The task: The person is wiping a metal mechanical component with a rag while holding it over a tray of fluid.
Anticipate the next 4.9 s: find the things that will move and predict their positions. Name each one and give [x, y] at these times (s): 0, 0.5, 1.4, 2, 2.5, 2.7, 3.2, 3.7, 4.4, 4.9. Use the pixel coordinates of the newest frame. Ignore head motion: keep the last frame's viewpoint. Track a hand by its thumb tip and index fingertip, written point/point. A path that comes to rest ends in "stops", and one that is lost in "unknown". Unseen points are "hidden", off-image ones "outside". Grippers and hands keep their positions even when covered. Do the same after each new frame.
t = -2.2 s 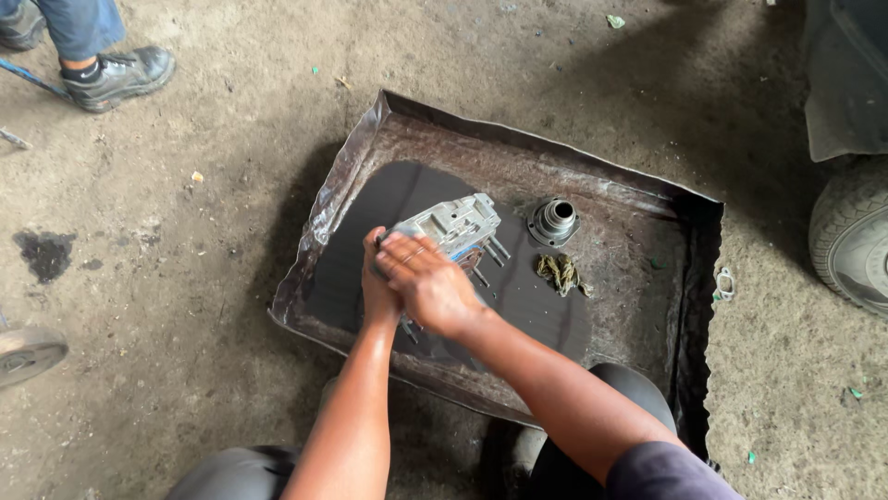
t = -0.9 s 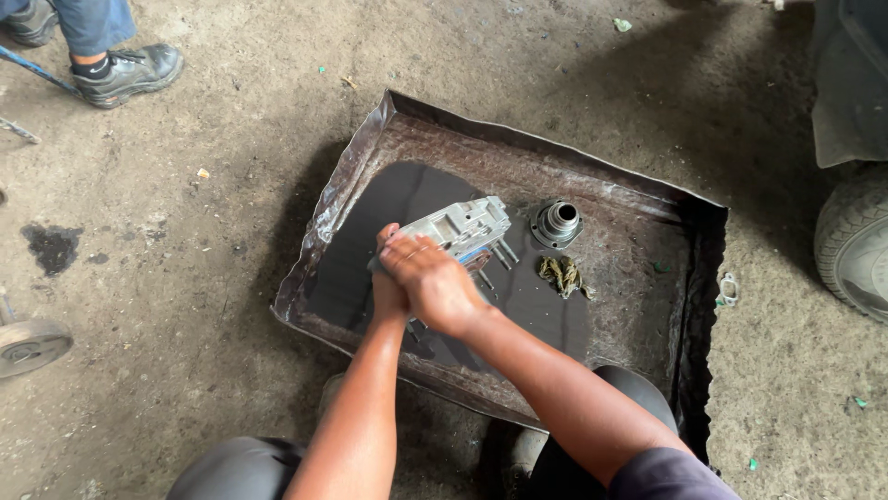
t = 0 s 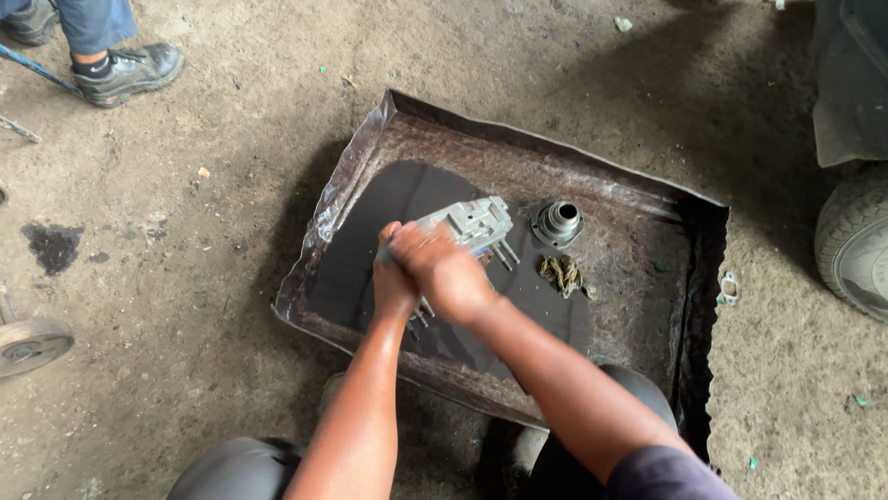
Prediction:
metal gearbox housing with splined shaft: [450, 250] [438, 258] [453, 256] [488, 272] [495, 267] [499, 266] [492, 269] [466, 293] [457, 277] [453, 278]
dark gray abrasive cloth: [387, 253] [412, 237] [457, 210] [547, 196] [555, 191] [560, 196] [568, 200] [535, 226] [527, 222] [541, 245]
left hand: [425, 245]/[409, 223] [438, 259]/[394, 226] [459, 252]/[416, 210] [543, 264]/[512, 205] [465, 308]/[443, 251] [461, 297]/[447, 258] [464, 299]/[449, 271] [440, 316]/[428, 286] [433, 287]/[427, 255] [425, 285]/[428, 253]
right hand: [423, 267]/[403, 245] [454, 244]/[438, 218] [469, 226]/[464, 206] [560, 198]/[557, 189] [567, 192]/[563, 183] [572, 194]/[569, 184] [581, 202]/[577, 191] [545, 226]/[540, 216] [540, 227]/[537, 224] [553, 251]/[555, 247]

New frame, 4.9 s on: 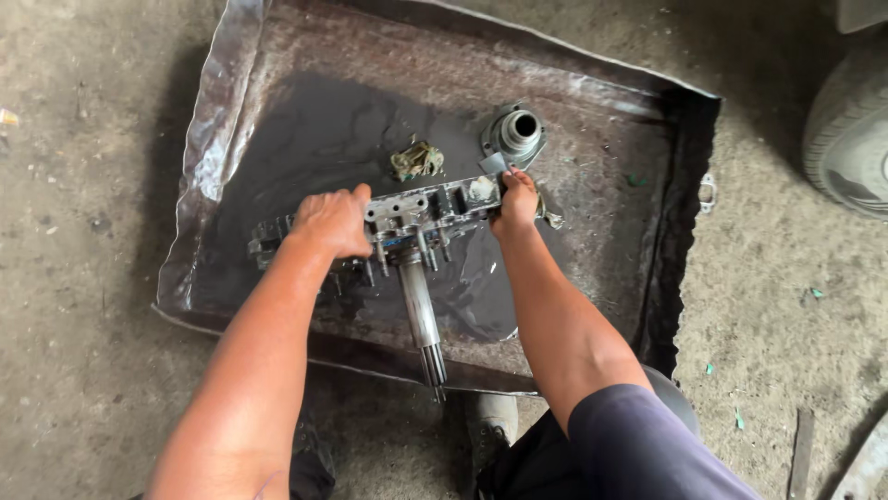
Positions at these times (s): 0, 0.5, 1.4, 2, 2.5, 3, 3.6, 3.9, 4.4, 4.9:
dark gray abrasive cloth: [495, 165] [504, 295] [472, 194] hidden hidden hidden hidden hidden hidden hidden
left hand: [361, 248]/[357, 204] [364, 257]/[364, 192] [369, 257]/[367, 183] [443, 247]/[417, 196] [445, 240]/[416, 201] stops
right hand: [509, 172]/[511, 166] [517, 297]/[517, 295] [491, 204]/[485, 179] [462, 219]/[462, 191] [457, 223]/[455, 193] [464, 231]/[458, 202] [461, 221]/[456, 194] [460, 216]/[455, 191] [465, 229]/[459, 202] [465, 220]/[458, 192]

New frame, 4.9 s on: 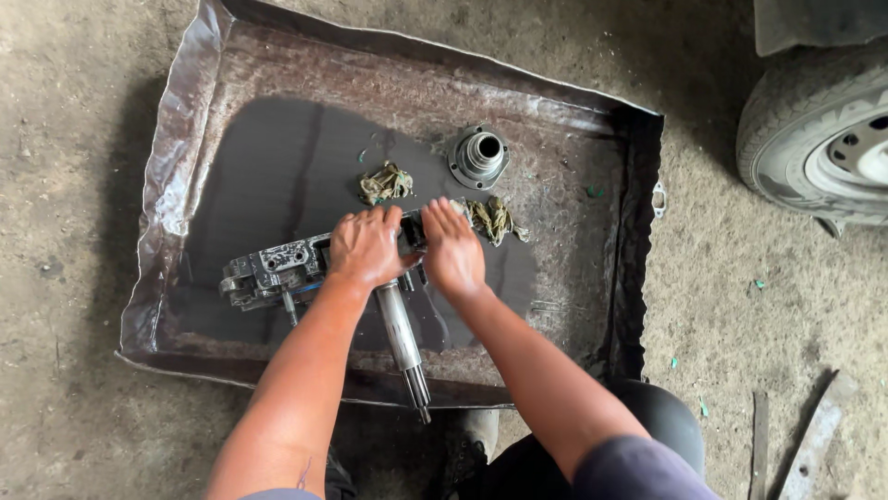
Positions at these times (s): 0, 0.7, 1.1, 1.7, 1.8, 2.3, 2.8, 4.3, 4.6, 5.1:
dark gray abrasive cloth: hidden hidden hidden [471, 197] [466, 202] [449, 214] [466, 210] [470, 215] [475, 228] [474, 195]
right hand: [437, 235]/[430, 208] [436, 242]/[429, 213] [435, 236]/[427, 207] [477, 198]/[478, 178] [470, 208]/[470, 188] [447, 214]/[460, 197] [445, 206]/[487, 208] [451, 210]/[482, 214] [458, 218]/[488, 222] [459, 198]/[487, 205]

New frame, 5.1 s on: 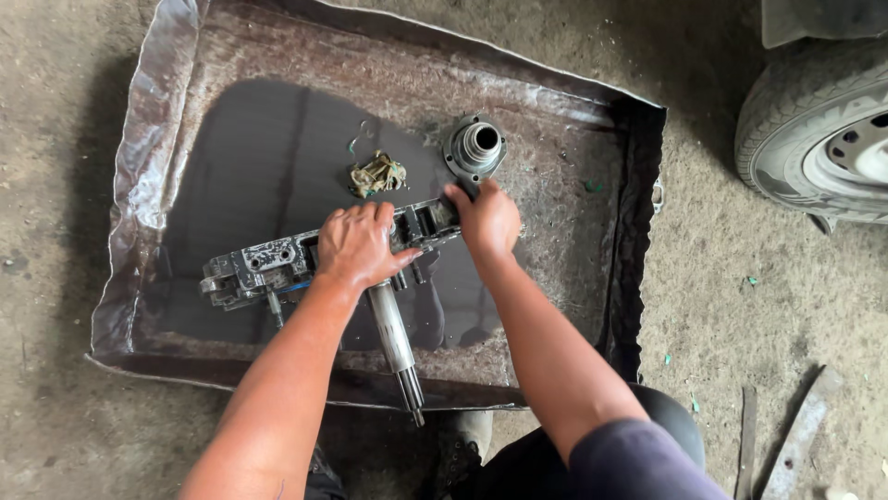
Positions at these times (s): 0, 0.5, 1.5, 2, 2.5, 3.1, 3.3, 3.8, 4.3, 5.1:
dark gray abrasive cloth: [465, 192] [474, 197] [462, 197] [452, 191] [463, 201] [459, 198] [461, 216] [458, 228] [455, 194] [460, 193]
right hand: [449, 194]/[477, 202] [455, 199]/[479, 215] [450, 182]/[473, 205] [445, 176]/[466, 201] [457, 186]/[470, 208] [452, 181]/[470, 213] [450, 200]/[465, 223] [455, 204]/[469, 231] [450, 183]/[470, 207] [451, 184]/[476, 210]

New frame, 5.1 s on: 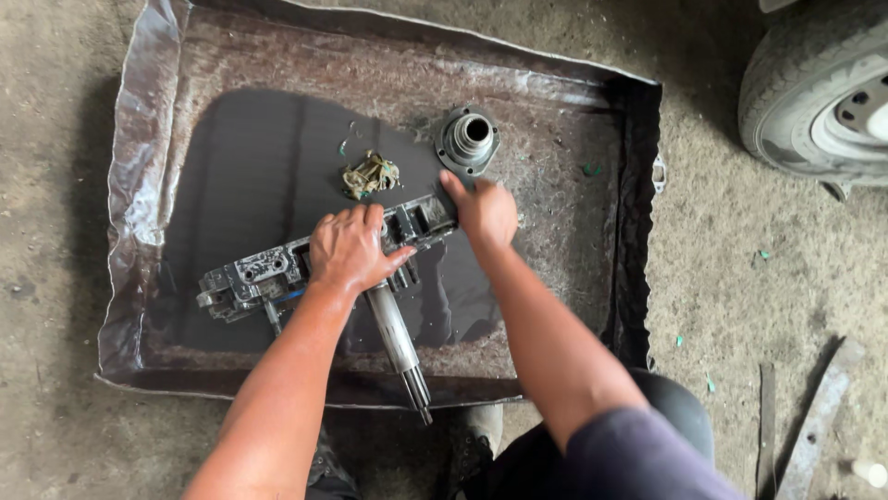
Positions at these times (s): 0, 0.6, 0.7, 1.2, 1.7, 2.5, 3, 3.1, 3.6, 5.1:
metal gearbox housing with splined shaft: [351, 260] [345, 257] [347, 257] [350, 260] [344, 276] [395, 437] [395, 437] [395, 437] [395, 437] [362, 294]
dark gray abrasive cloth: [454, 192] [445, 220] [447, 220] [429, 197] [448, 255] [484, 249] [495, 232] [490, 243] [496, 242] [454, 247]
left hand: [411, 252]/[373, 221] [409, 251]/[371, 219] [410, 251]/[371, 220] [412, 250]/[373, 221] [404, 244]/[372, 201] [469, 216]/[459, 211] [462, 195]/[409, 205] [460, 198]/[405, 198] [431, 205]/[386, 205] [422, 275]/[387, 233]
right hand: [443, 183]/[471, 207] [429, 199]/[463, 218] [428, 209]/[462, 226] [416, 197]/[452, 212] [441, 240]/[464, 256] [461, 292]/[495, 221] [491, 252]/[488, 218] [485, 257]/[481, 224] [490, 268]/[500, 220] [453, 259]/[451, 224]

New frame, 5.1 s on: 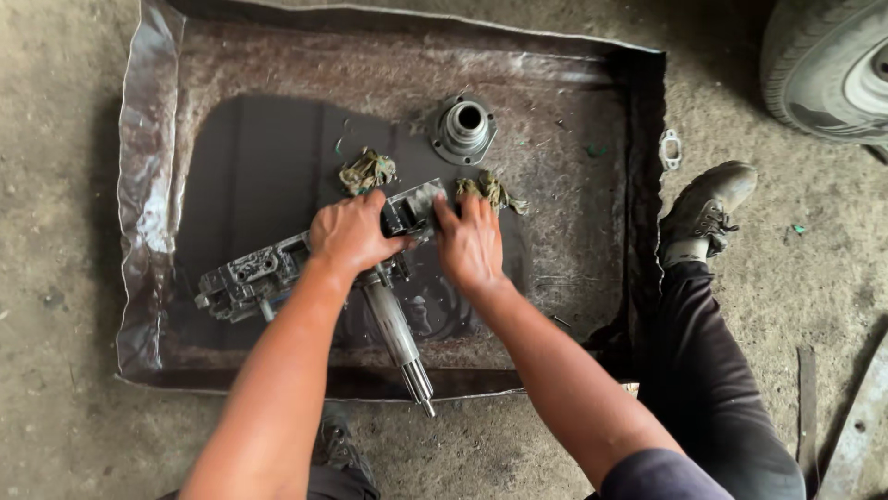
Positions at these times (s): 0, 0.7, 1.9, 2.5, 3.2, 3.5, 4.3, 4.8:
dark gray abrasive cloth: [441, 215] [454, 217] [446, 210] [431, 220] [443, 213] [452, 209] [424, 209] [401, 211]
right hand: [441, 228]/[437, 192] [452, 222]/[451, 186] [437, 222]/[433, 192] [438, 217]/[431, 202] [441, 217]/[437, 202] [447, 223]/[442, 196] [435, 216]/[429, 186] [423, 210]/[420, 179]

